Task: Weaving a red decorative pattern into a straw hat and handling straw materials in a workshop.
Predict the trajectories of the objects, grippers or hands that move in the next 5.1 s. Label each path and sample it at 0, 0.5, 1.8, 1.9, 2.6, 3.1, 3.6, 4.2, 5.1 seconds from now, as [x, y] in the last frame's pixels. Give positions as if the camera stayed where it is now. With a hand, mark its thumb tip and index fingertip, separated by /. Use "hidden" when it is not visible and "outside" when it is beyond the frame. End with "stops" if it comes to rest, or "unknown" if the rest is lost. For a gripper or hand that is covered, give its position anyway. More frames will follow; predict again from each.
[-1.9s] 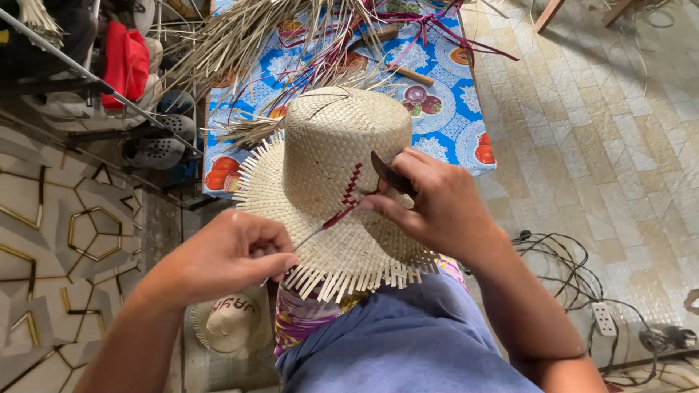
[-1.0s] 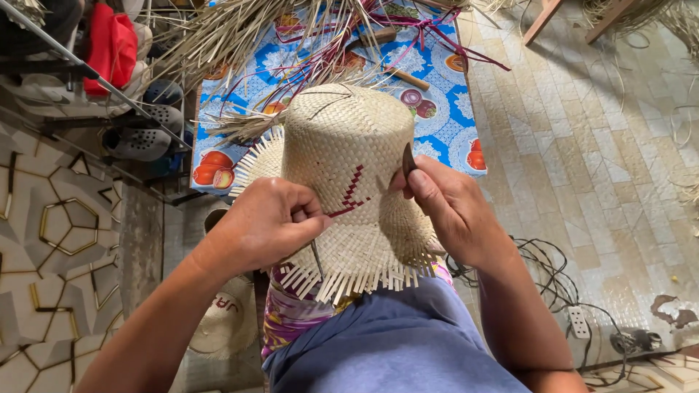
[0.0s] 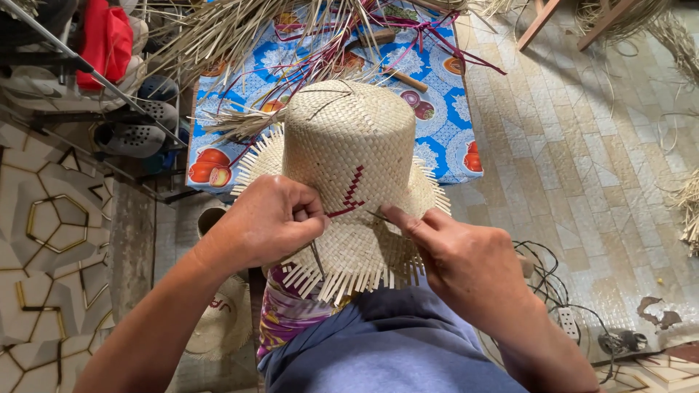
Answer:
small dark knife: [395, 223] [385, 220] [430, 283] [416, 247] [500, 219] [475, 159] [480, 203] [395, 186] [407, 182]
short red straw strip: [340, 212] [335, 219] [376, 238] [381, 240] hidden hidden hidden hidden [355, 211]
thin metal weaving needle: [318, 260] [316, 288] hidden hidden [407, 198] [399, 183] [393, 200] [367, 204] hidden
left hand: [310, 223]/[310, 238] [313, 239]/[311, 237] [385, 251]/[360, 265] [399, 248]/[356, 258] [350, 217]/[363, 215] [349, 216]/[361, 208] [360, 216]/[335, 226] [365, 215]/[337, 232] [351, 223]/[338, 231]
right hand: [416, 243]/[385, 208] [418, 244]/[377, 206] [390, 285]/[381, 244] [380, 258]/[417, 269] [443, 197]/[459, 210] [429, 166]/[446, 174] [423, 196]/[451, 215] [377, 198]/[396, 188] [389, 194]/[395, 195]

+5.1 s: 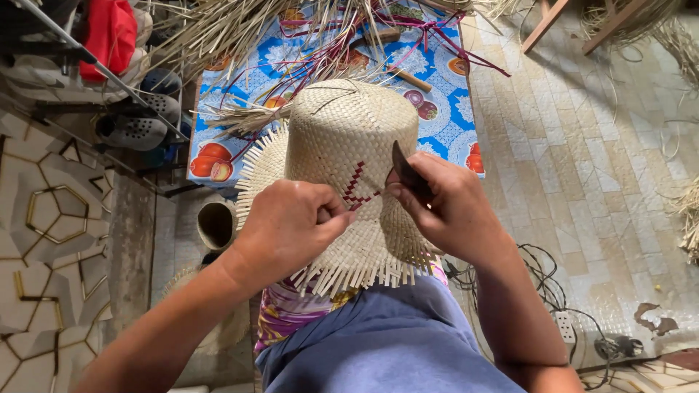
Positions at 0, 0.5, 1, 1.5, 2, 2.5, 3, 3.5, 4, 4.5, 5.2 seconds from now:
small dark knife: [411, 177] [410, 171] [430, 192] [393, 217] [388, 217] [379, 221] [437, 278] [487, 204] [498, 222] [483, 163] [476, 182]
thin metal weaving needle: hidden hidden hidden hidden hidden hidden hidden hidden [412, 192] [404, 179] [399, 188]
left hand: [353, 217]/[340, 224] [343, 215]/[331, 229] [336, 216]/[332, 228] [337, 215]/[333, 226] [339, 230]/[330, 237] [369, 230]/[349, 251] [394, 293]/[372, 295] [363, 224]/[336, 243] [358, 215]/[371, 206] [357, 211]/[369, 204] [364, 215]/[337, 218]
right hand: [392, 188]/[398, 190] [409, 185]/[405, 184] [440, 210]/[425, 183] [418, 236]/[385, 204] [420, 240]/[384, 203] [419, 245]/[386, 202] [419, 286]/[402, 262] [439, 202]/[461, 219] [452, 189]/[464, 203] [434, 162]/[442, 171] [429, 175]/[448, 187]

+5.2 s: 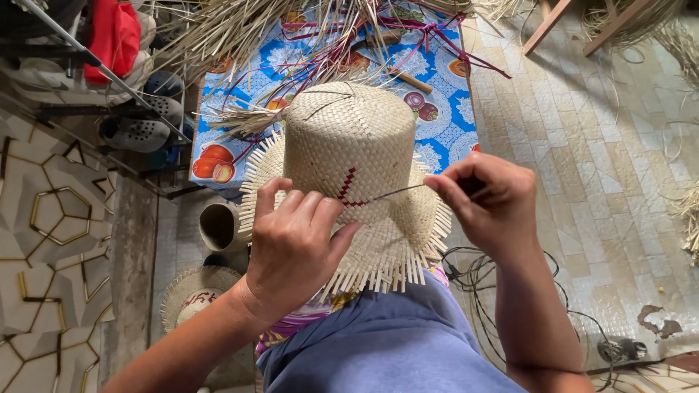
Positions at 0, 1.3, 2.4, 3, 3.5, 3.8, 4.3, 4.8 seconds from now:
small dark knife: [472, 186] [402, 199] [400, 196] [399, 216] [389, 221] [385, 221] stops
short red straw strip: hidden [355, 211] [334, 221] [337, 220] [338, 220] [354, 215] stops
thin metal weaving needle: [395, 192] [327, 232] hidden hidden hidden hidden hidden hidden
left hand: [361, 218]/[334, 222] [312, 251]/[305, 258] [348, 215]/[342, 224] [349, 213]/[344, 224] [350, 214]/[345, 223] [350, 224]/[343, 229] [350, 223]/[337, 241] [371, 219]/[361, 245]
right hand: [425, 178]/[445, 191] [377, 197]/[389, 193] [404, 208]/[400, 221] [422, 229]/[396, 205] [419, 234]/[384, 208] [417, 235]/[386, 209] [424, 245]/[388, 206] [417, 243]/[388, 204]

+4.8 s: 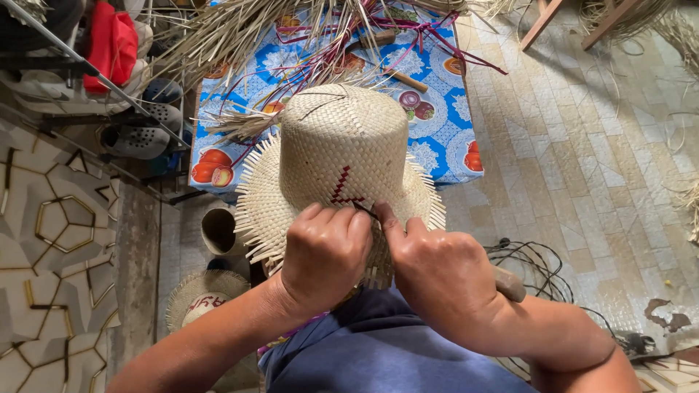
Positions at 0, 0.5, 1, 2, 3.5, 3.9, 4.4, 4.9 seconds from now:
small dark knife: [376, 216] [373, 217] [430, 221] [398, 301] [416, 91] [409, 92] [405, 87] [422, 95]
left hand: [365, 216]/[356, 242] [361, 220]/[358, 231] [347, 232]/[349, 232] [373, 278]/[362, 287] [266, 85]/[269, 82] [273, 87]/[276, 86] [314, 72]/[314, 75] [371, 66]/[371, 68]
right hand: [413, 239]/[383, 201] [411, 241]/[379, 204] [404, 236]/[401, 198] [388, 274]/[390, 276] [405, 103]/[409, 108] [398, 102]/[400, 107] [392, 99]/[394, 103] [410, 105]/[409, 108]

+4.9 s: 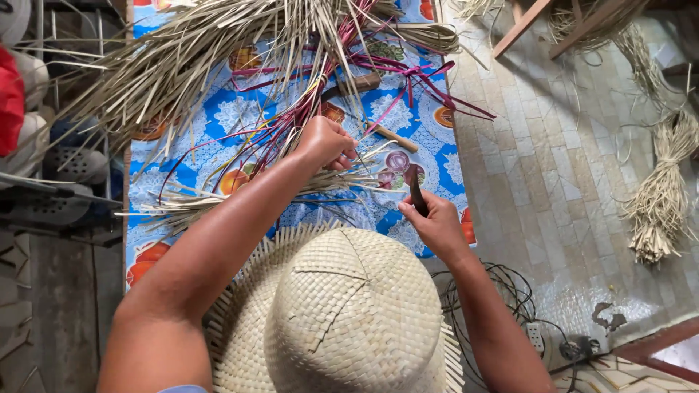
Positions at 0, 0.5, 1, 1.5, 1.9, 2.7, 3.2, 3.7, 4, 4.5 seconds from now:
small dark knife: [417, 193] [441, 189] [417, 161] [333, 98] [348, 100] [307, 96] [310, 95] [456, 102] outside outside
long pink-red straw strip: hidden hidden hidden hidden hidden [298, 123] [218, 167] hidden outside outside
left hand: [353, 146]/[352, 146] [394, 149]/[388, 147] [231, 88]/[233, 90] [294, 125]/[296, 125] [321, 135]/[320, 131] [289, 140]/[290, 143] unknown
right hand: [403, 204]/[402, 207] [423, 197]/[422, 200] [398, 172]/[403, 178] [325, 117]/[324, 115] [337, 121]/[334, 114] [313, 117]/[305, 106] [310, 116]/[304, 101] [474, 142]/[465, 142] outside outside

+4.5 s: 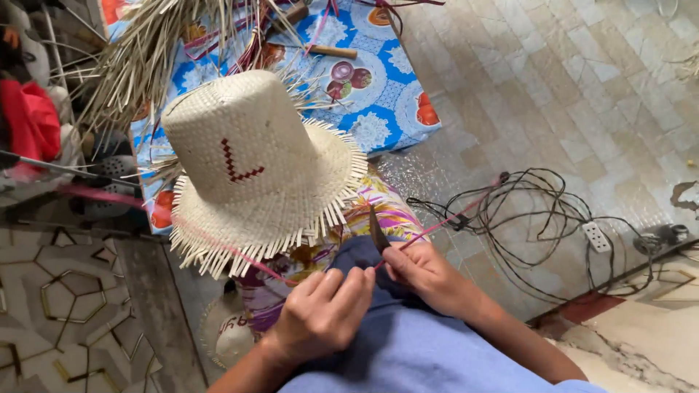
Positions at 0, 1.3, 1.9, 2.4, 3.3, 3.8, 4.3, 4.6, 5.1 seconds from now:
small dark knife: [379, 235] [369, 274] [413, 259] [419, 250] [361, 283] [550, 163] [340, 277] [346, 269] [350, 279]
long pink-red straw strip: [380, 263] [390, 260] [362, 290] [357, 291] [317, 285] [288, 281] [339, 275] [376, 242] [386, 254]
left hand: [369, 281]/[370, 271] [327, 293]/[339, 290] [162, 312]/[164, 311] unknown
right hand: [388, 252]/[405, 283] [366, 290]/[389, 297] [410, 281]/[431, 294] [420, 272]/[440, 298] [343, 320]/[335, 293] [485, 194]/[512, 168] [353, 301]/[361, 299] [350, 285]/[381, 292] [345, 301]/[358, 298]

